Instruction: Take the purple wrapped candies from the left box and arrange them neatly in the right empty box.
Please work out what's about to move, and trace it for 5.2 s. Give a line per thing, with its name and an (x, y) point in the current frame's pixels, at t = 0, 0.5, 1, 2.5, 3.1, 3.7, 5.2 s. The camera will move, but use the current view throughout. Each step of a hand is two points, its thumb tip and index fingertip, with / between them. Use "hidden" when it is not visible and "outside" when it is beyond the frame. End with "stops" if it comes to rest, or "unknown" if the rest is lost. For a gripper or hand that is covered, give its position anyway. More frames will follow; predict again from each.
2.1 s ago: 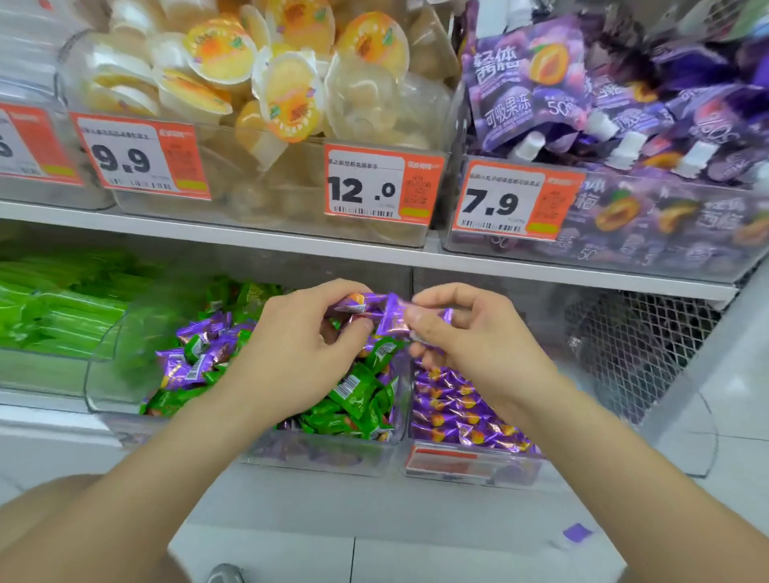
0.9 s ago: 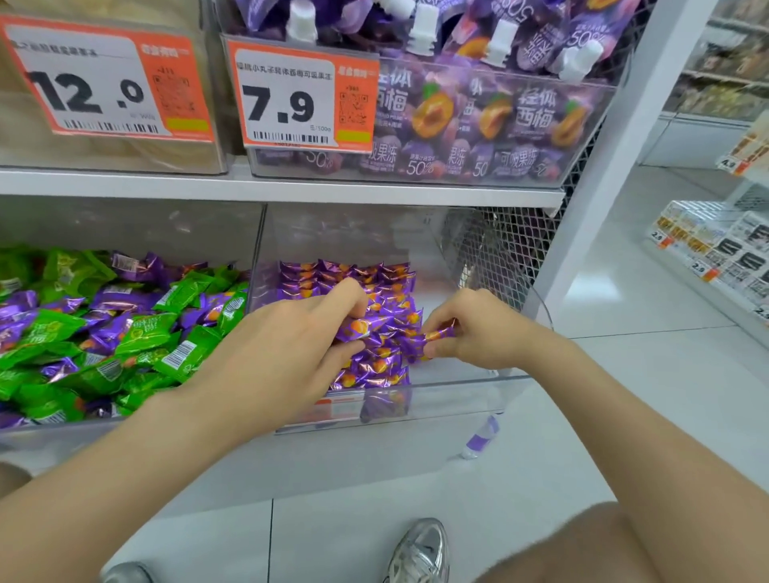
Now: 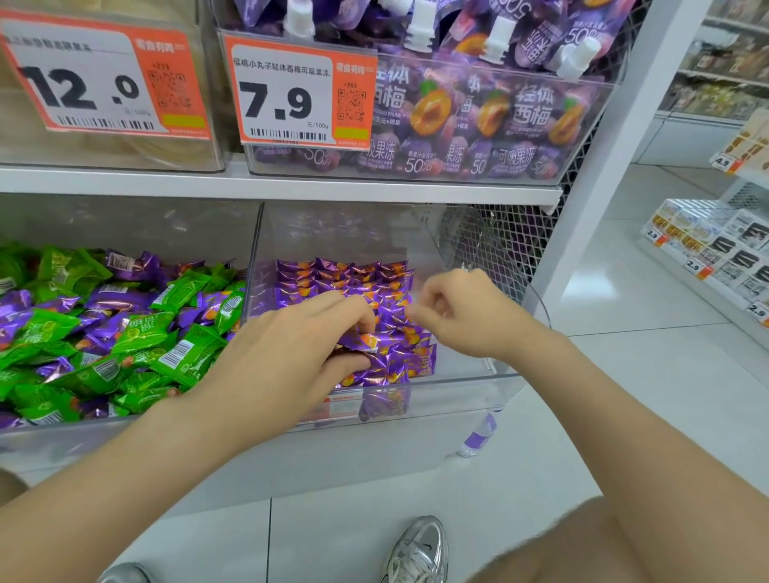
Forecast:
purple wrapped candy: (370, 343) (417, 331) (423, 362) hidden hidden hidden hidden
purple wrapped candy: hidden (359, 363) (358, 359) (431, 368) (418, 368) hidden hidden
left hand: (371, 360)/(368, 337) (376, 372)/(368, 343) (373, 377)/(363, 340) (382, 354)/(382, 368) (381, 350)/(382, 368) (311, 306)/(310, 318) (8, 300)/(24, 292)
right hand: (406, 313)/(424, 326) (423, 329)/(411, 322) (426, 363)/(418, 350) (448, 376)/(442, 360) (427, 379)/(422, 362) (362, 321)/(340, 333) (119, 349)/(100, 294)

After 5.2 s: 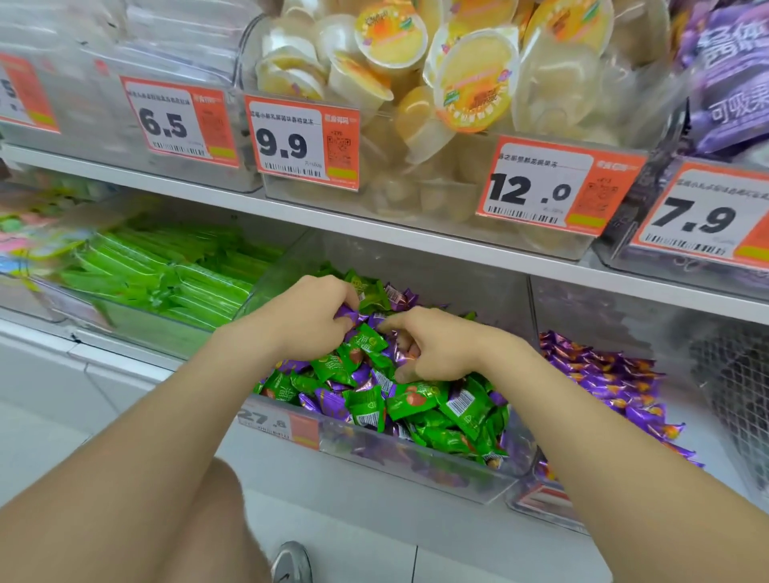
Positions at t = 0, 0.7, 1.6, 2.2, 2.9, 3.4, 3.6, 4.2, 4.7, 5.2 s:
purple wrapped candy: (382, 325) (418, 312) (711, 373) (768, 475) (735, 518) stops
purple wrapped candy: (347, 315) (365, 312) (588, 363) (652, 428) (720, 490) (701, 462) (701, 426) (695, 413) (689, 379) (672, 379)
purple wrapped candy: hidden hidden hidden hidden (673, 458) (662, 438) (657, 415) (653, 411) (633, 407) (644, 415)
left hand: (348, 315)/(353, 310) (371, 326)/(381, 311) (636, 387)/(640, 355) (697, 451)/(706, 438) (726, 494)/(716, 479) (708, 456)/(708, 448) (708, 431)/(700, 423) (679, 425)/(682, 403) (620, 416)/(646, 393) (637, 424)/(662, 397)
right hand: (397, 374)/(384, 321) (402, 327)/(435, 336) (681, 375)/(662, 355) (724, 466)/(716, 455) (748, 520)/(722, 521) (710, 492)/(717, 440) (724, 474)/(711, 412) (715, 415)/(713, 410) (725, 388)/(711, 369) (684, 391)/(685, 377)

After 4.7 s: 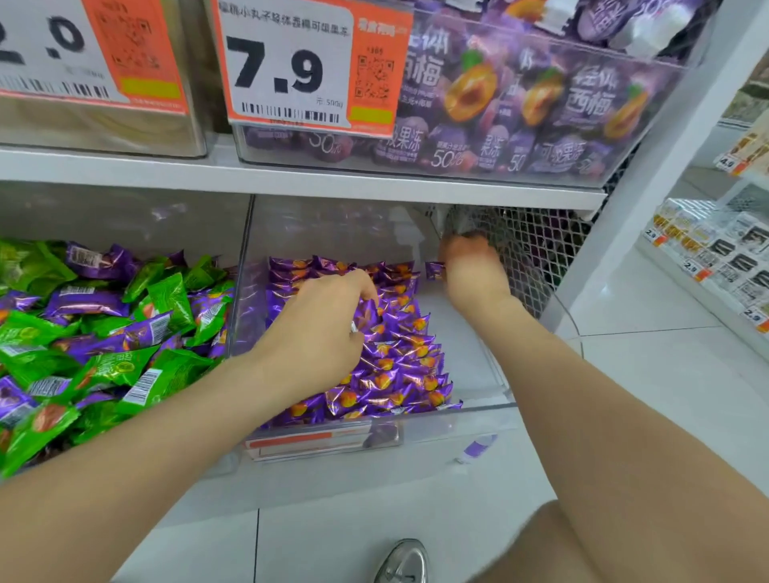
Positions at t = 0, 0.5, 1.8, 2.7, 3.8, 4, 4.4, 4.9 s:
purple wrapped candy: (365, 315) (374, 320) (441, 275) hidden hidden hidden hidden hidden
purple wrapped candy: hidden hidden hidden hidden (40, 287) (39, 286) (21, 285) (15, 276)
purple wrapped candy: hidden hidden hidden hidden hidden hidden (3, 306) outside
left hand: (355, 328)/(375, 297) (370, 330)/(386, 298) (386, 344)/(392, 341) (348, 325)/(344, 330) outside (4, 325)/outside (2, 343)/outside (4, 311)/outside
right hand: (463, 270)/(455, 257) (440, 282)/(440, 269) (449, 281)/(446, 269) (388, 272)/(371, 266) (81, 297)/(57, 264) (77, 292)/(53, 270) (72, 292)/(34, 270) (70, 291)/(36, 264)

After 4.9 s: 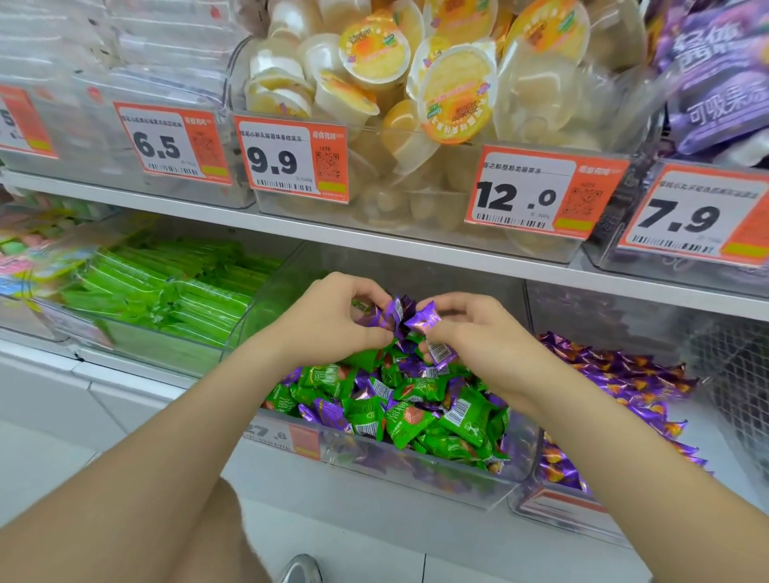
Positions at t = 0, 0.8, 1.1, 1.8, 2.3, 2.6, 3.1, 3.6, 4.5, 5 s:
purple wrapped candy: (424, 321) (500, 326) (603, 333) (703, 392) (689, 396) (688, 394) (694, 399) (701, 404) hidden hidden
purple wrapped candy: (387, 316) (457, 329) (546, 350) (672, 410) (666, 423) (669, 424) (689, 408) (741, 375) (693, 393) hidden
purple wrapped candy: hidden (429, 340) (496, 358) hidden hidden hidden (653, 403) (649, 388) (664, 399) (714, 398)
left hand: (396, 338)/(397, 315) (478, 363)/(433, 344) (569, 384)/(523, 353) (688, 436)/(655, 394) (680, 444)/(649, 403) (682, 447)/(655, 405) (711, 444)/(693, 401) (670, 387)/(673, 381) (683, 419)/(689, 385) (728, 404)/(719, 390)
right hand: (432, 334)/(417, 312) (503, 318)/(478, 337) (585, 336)/(568, 332) (714, 402)/(707, 387) (686, 403)/(690, 387) (708, 409)/(682, 385) (684, 420)/(670, 399) (742, 376)/(738, 365) (719, 390)/(706, 384) (707, 410)/(691, 393)

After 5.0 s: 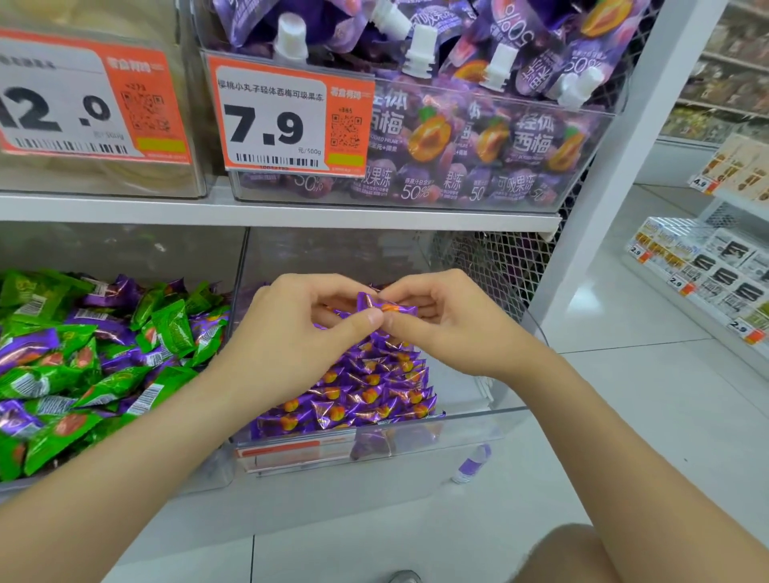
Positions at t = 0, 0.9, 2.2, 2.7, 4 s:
purple wrapped candy: (382, 308) (424, 318) hidden hidden hidden
left hand: (381, 311)/(380, 300) (364, 378)/(368, 385) (174, 341)/(166, 356) outside outside/(58, 326)
right hand: (384, 320)/(375, 308) (437, 326)/(430, 313) (296, 304)/(266, 322) outside outside/(18, 386)

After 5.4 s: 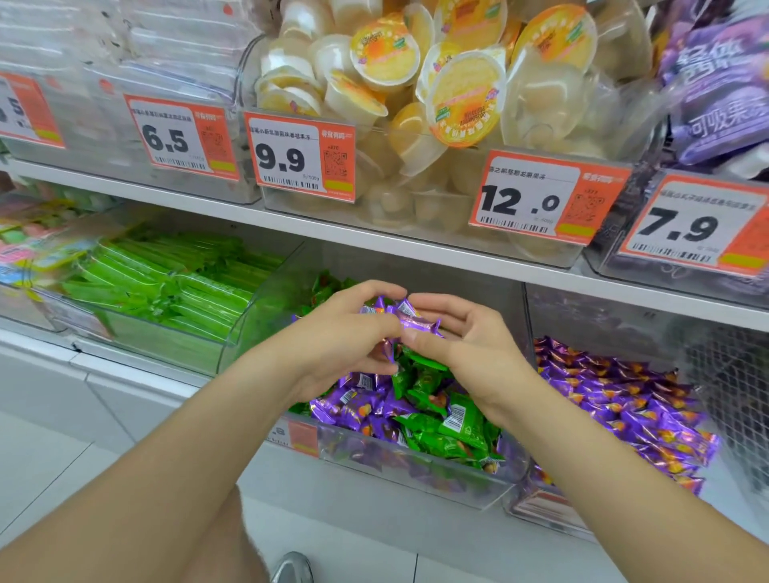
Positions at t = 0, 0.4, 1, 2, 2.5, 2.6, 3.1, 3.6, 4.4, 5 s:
purple wrapped candy: (417, 325) (425, 341) (571, 354) (759, 453) (739, 444) (739, 446) outside hidden hidden hidden
purple wrapped candy: (382, 309) (396, 303) (470, 324) (685, 423) (674, 428) (674, 429) (687, 407) (693, 401) (730, 465) (704, 459)
purple wrapped candy: hidden (380, 314) (440, 344) hidden hidden hidden (654, 412) (654, 401) (669, 413) (682, 439)
left hand: (403, 328)/(410, 296) (417, 333)/(416, 306) (468, 365)/(495, 320) (670, 433)/(723, 430) (653, 435)/(708, 433) (651, 436)/(705, 435) (677, 433)/(727, 413) (709, 416)/(712, 410) (674, 426)/(674, 406) (698, 458)/(700, 425)
right hand: (406, 341)/(412, 304) (423, 351)/(425, 311) (515, 361)/(517, 332) (716, 457)/(712, 436) (682, 455)/(689, 416) (679, 454)/(688, 421) (721, 406)/(710, 395) (717, 441)/(699, 409) (750, 476)/(721, 453) (699, 473)/(702, 452)

